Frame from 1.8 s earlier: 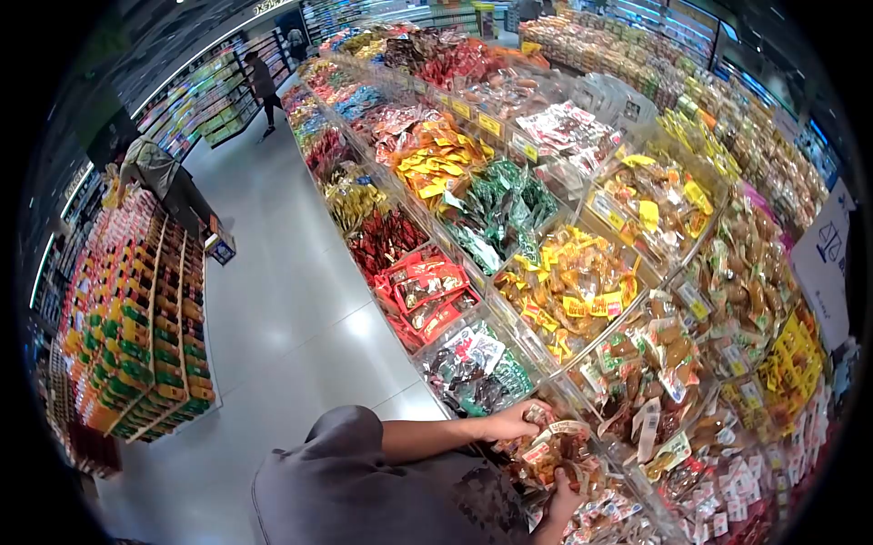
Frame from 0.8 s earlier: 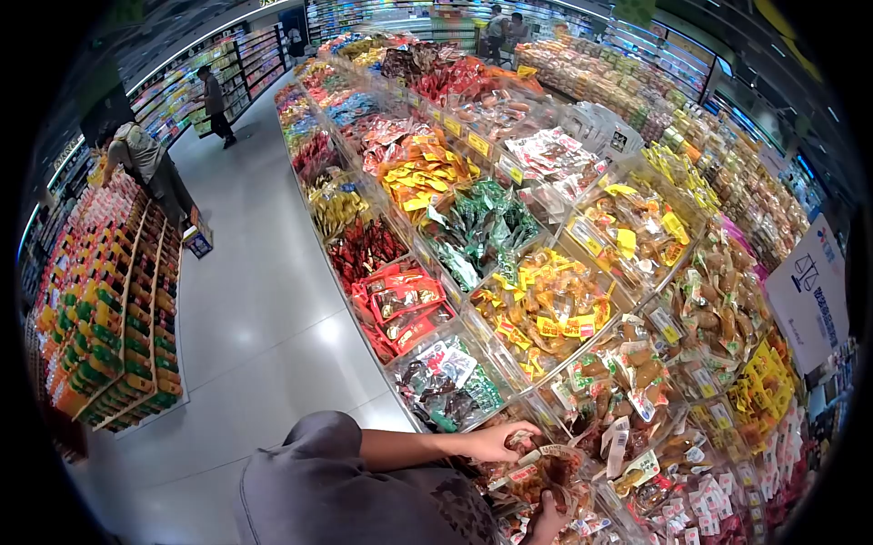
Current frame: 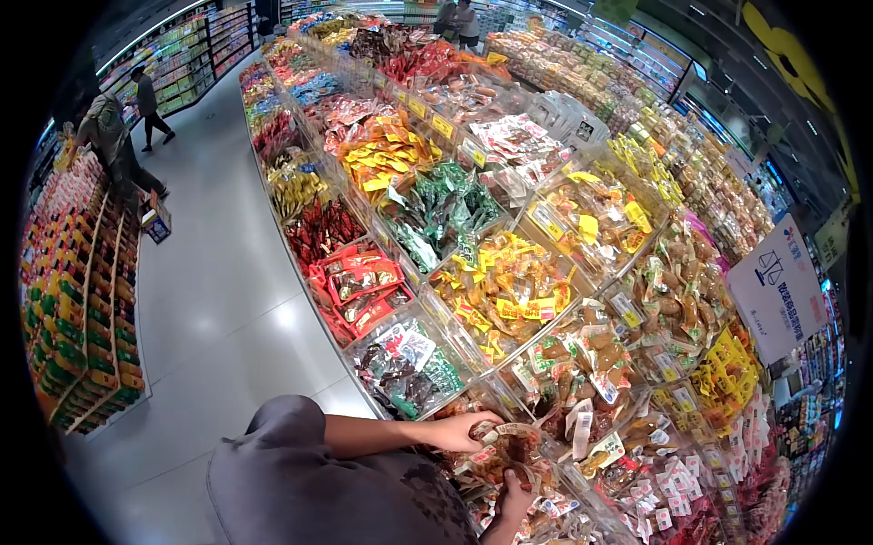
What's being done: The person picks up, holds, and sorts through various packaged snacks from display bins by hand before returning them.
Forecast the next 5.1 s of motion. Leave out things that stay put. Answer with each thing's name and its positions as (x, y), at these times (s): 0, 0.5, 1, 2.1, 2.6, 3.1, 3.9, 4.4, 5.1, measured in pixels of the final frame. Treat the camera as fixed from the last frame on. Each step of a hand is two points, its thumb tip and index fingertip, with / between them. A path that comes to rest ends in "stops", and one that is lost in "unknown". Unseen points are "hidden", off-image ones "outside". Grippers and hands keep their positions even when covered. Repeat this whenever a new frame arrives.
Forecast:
bunch of clear brown meat snack packets: (513, 451) (506, 445) (502, 438) (498, 448) (491, 446) (477, 437) (518, 467) (488, 447) (482, 438)
left hand: (481, 447)/(504, 424) (483, 450)/(498, 424) (476, 448)/(488, 419) (469, 439)/(480, 419) (463, 437)/(476, 410) (439, 437)/(460, 412) (439, 443)/(455, 418) (453, 439)/(458, 410) (458, 436)/(460, 408)
right hand: (506, 472)/(526, 461) (503, 468)/(527, 454) (498, 461)/(521, 445) (492, 457)/(507, 445) (492, 454)/(507, 445) (479, 445)/(502, 435) (503, 464)/(526, 457) (481, 456)/(502, 441) (475, 455)/(500, 436)

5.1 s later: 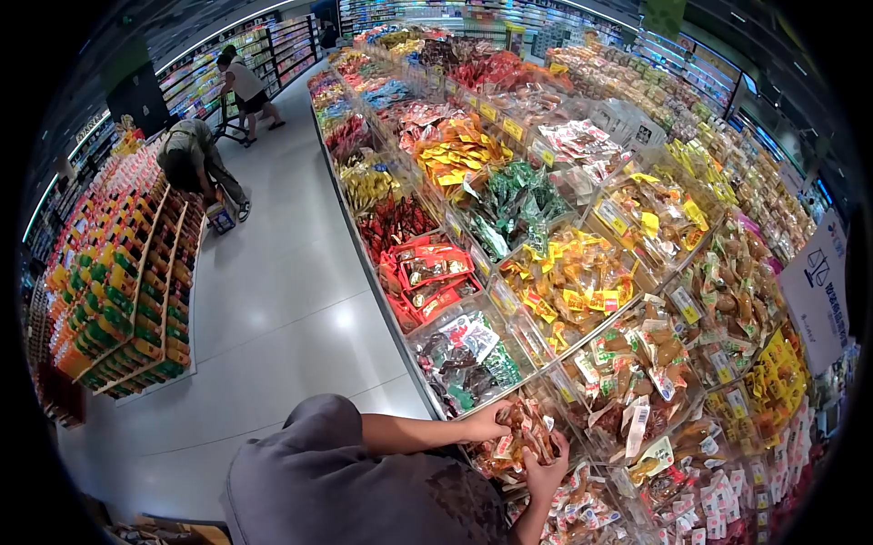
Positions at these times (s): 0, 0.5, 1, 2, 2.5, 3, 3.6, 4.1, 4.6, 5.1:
bunch of clear brown meat snack packets: (535, 433) (533, 433) (569, 432) (545, 422) (539, 431) (554, 432) (589, 459) (621, 501) (621, 503) (614, 499)
pork trotter packet with red-and-white label: hidden hidden hidden hidden hidden hidden (529, 433) (529, 433) (536, 440) (553, 440)
left hand: (511, 430)/(516, 403) (509, 438)/(526, 414) (516, 431)/(530, 403) (514, 442)/(520, 395) (500, 440)/(522, 403) (500, 429)/(522, 398) (508, 426)/(527, 401) (520, 426)/(546, 416) (538, 421)/(542, 421) (549, 423)/(552, 423)
right hand: (526, 450)/(553, 432) (526, 449)/(556, 430) (546, 445)/(579, 433) (519, 436)/(560, 420) (507, 444)/(536, 412) (533, 448)/(551, 430) (559, 486)/(574, 479) (585, 532)/(601, 529) (589, 531)/(608, 515) (587, 512)/(610, 503)

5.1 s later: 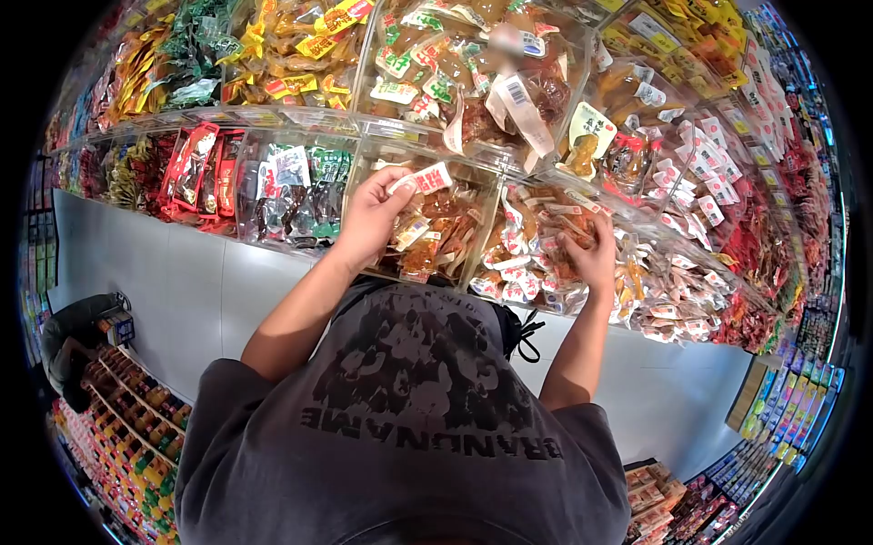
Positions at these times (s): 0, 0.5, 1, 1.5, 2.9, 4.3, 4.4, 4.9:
bunch of clear brown meat snack packets: (570, 229) (552, 243) stops
pork trotter packet with red-and-white label: (435, 200) (448, 204) (456, 217) (483, 237) (571, 55) (583, 47) stops
left hand: (413, 185)/(419, 181) (419, 189)/(425, 186) (430, 199)/(435, 199) (459, 219)/(463, 212) (419, 249)/(422, 200) (413, 182)/(396, 166) (412, 186)/(392, 164) (411, 197)/(400, 170)
right hand: (560, 239)/(577, 214) (558, 231)/(606, 212) (585, 236)/(610, 223) (469, 261)/(488, 222) (592, 84)/(602, 67) (407, 222)/(416, 204) (407, 231)/(412, 208) (406, 235)/(418, 196)

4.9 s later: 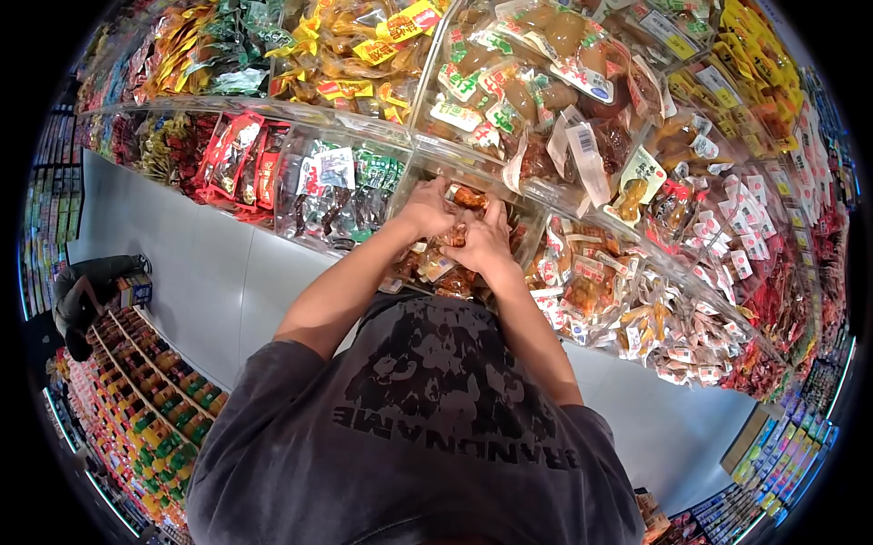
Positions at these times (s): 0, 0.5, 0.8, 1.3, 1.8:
left hand: (455, 213)/(447, 183) (456, 214)/(445, 181) (453, 222)/(447, 201) (450, 225)/(450, 211) (455, 218)/(454, 200)

